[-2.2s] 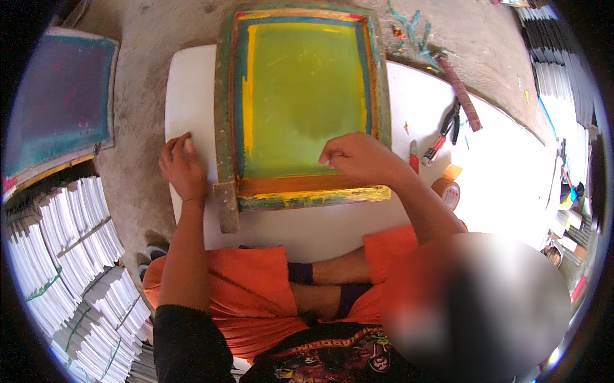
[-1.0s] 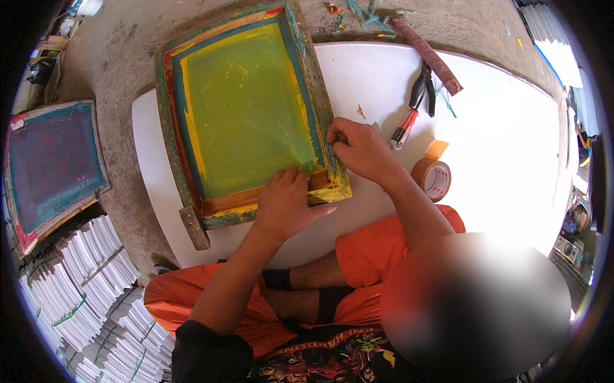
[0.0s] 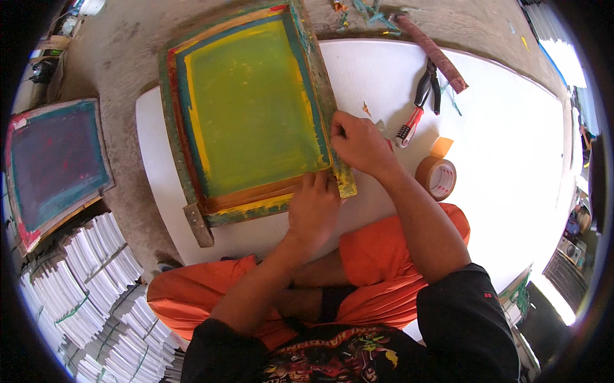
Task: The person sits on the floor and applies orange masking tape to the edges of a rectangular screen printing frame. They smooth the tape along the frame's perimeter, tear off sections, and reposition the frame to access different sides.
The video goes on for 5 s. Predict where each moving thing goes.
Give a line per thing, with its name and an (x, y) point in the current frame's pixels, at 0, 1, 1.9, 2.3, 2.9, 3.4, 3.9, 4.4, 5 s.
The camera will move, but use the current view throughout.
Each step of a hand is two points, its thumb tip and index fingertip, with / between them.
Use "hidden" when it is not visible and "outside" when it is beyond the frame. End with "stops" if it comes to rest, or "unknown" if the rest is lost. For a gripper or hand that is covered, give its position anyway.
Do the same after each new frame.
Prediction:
left hand: (342, 201)/(331, 179) (287, 209)/(276, 190) (216, 217)/(197, 198) (218, 213)/(197, 194) (214, 213)/(192, 195) (242, 219)/(235, 192) (242, 209)/(230, 194) (240, 213)/(231, 191) (234, 230)/(192, 182)
right hand: (339, 136)/(341, 132) (316, 175)/(320, 168) (232, 197)/(243, 192) (224, 193)/(233, 187) (306, 172)/(319, 166) (316, 202)/(323, 185) (317, 190)/(319, 182) (297, 204)/(298, 180) (244, 222)/(244, 201)

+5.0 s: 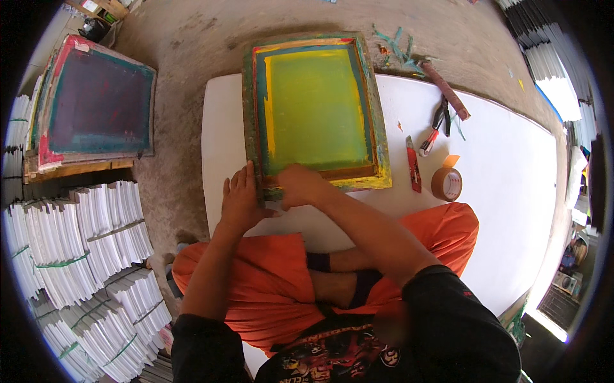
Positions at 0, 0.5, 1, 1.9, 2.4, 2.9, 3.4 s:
right hand: (288, 208)/(289, 191) (275, 178)/(272, 169) (283, 176)/(278, 177) (336, 168)/(347, 173) (310, 166)/(324, 173) (261, 172)/(281, 186) (259, 172)/(284, 191)

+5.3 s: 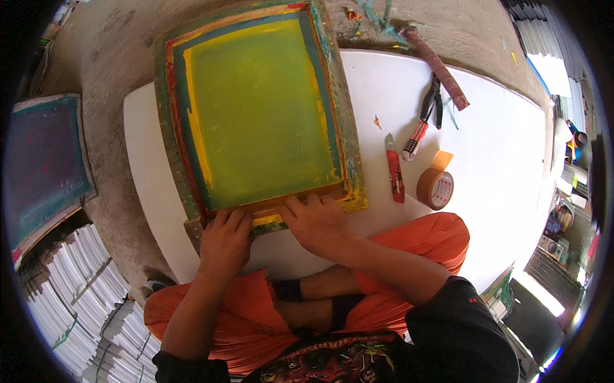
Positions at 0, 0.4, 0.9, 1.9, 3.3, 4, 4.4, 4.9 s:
left hand: (246, 236)/(249, 217) (246, 237)/(245, 216) (252, 235)/(248, 212) (266, 230)/(263, 207) (252, 230)/(233, 209) (236, 227)/(221, 206) (237, 220)/(221, 201) (239, 220)/(215, 201)
right hand: (298, 219)/(295, 211) (316, 227)/(331, 199) (344, 201)/(348, 190) (309, 195)/(330, 189) (315, 196)/(330, 193) (337, 203)/(340, 177) (332, 204)/(342, 175) (335, 210)/(337, 174)

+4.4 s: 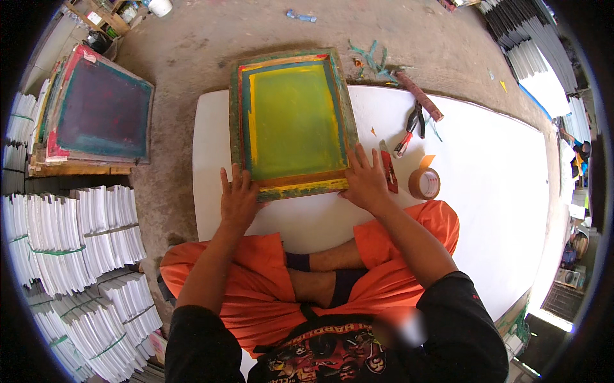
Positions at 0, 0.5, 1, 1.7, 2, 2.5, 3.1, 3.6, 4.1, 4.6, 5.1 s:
left hand: (265, 203)/(256, 183) (266, 203)/(251, 183) (255, 216)/(246, 185) (262, 214)/(253, 195) (266, 213)/(253, 197) (274, 211)/(272, 192) (282, 211)/(285, 191) (288, 214)/(285, 192) (289, 207)/(273, 188) (292, 200)/(276, 181) (340, 190)/(326, 179)
right hand: (341, 194)/(349, 172) (343, 198)/(345, 170) (341, 202)/(337, 172) (340, 200)/(337, 174) (342, 201)/(338, 175) (324, 204)/(324, 181) (322, 208)/(320, 188) (320, 211)/(322, 191) (319, 205)/(325, 184) (349, 182)/(356, 171) (410, 177)/(412, 175)

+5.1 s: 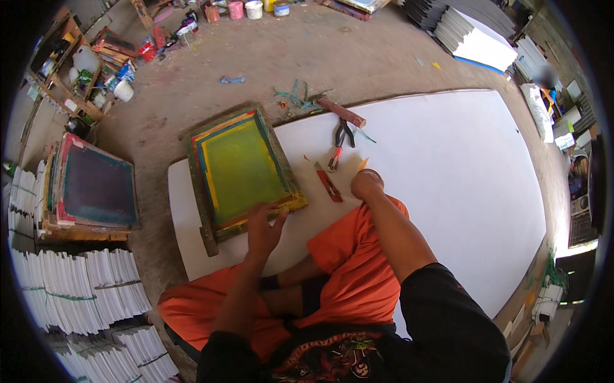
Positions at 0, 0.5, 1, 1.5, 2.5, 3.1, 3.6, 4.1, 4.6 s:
roll of orange-brown tape: (369, 179) (344, 186) (308, 209) (292, 224) (333, 203) (324, 199) stops
left hand: (285, 213)/(274, 208) (282, 208)/(293, 210) (275, 214)/(289, 214) (260, 222)/(265, 226) (225, 239)/(225, 243) (225, 236)/(224, 243) (223, 235)/(220, 242) stops
right hand: (357, 185)/(361, 183) (346, 177)/(346, 174) (308, 204)/(302, 197) (300, 242)/(289, 212) (327, 218)/(322, 195) (318, 212)/(314, 192) (317, 210)/(313, 192) (316, 207)/(311, 190) (312, 195)/(313, 179)

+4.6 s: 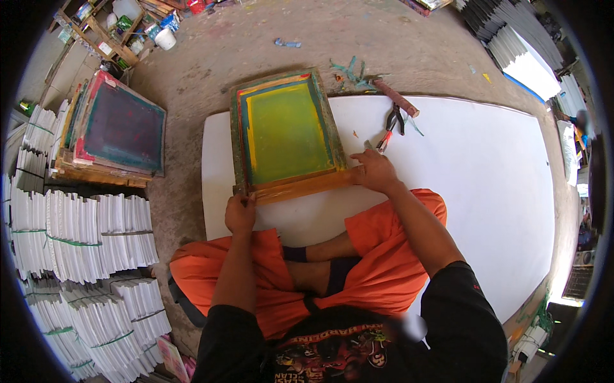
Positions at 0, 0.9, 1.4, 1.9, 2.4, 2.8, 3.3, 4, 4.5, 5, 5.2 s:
red utility knife: (368, 148) (368, 148) (383, 166) (379, 165) (365, 169) (368, 165) (350, 183) (349, 151) (356, 179) (344, 183) (345, 181)
right hand: (354, 173)/(358, 157) (383, 169)/(380, 159) (390, 178)/(379, 161) (370, 173)/(375, 153) (359, 176)/(358, 159) (361, 171)/(368, 158) (352, 192)/(351, 171) (344, 156)/(348, 152) (354, 180)/(356, 164) (350, 188)/(347, 170) (350, 187)/(347, 170)

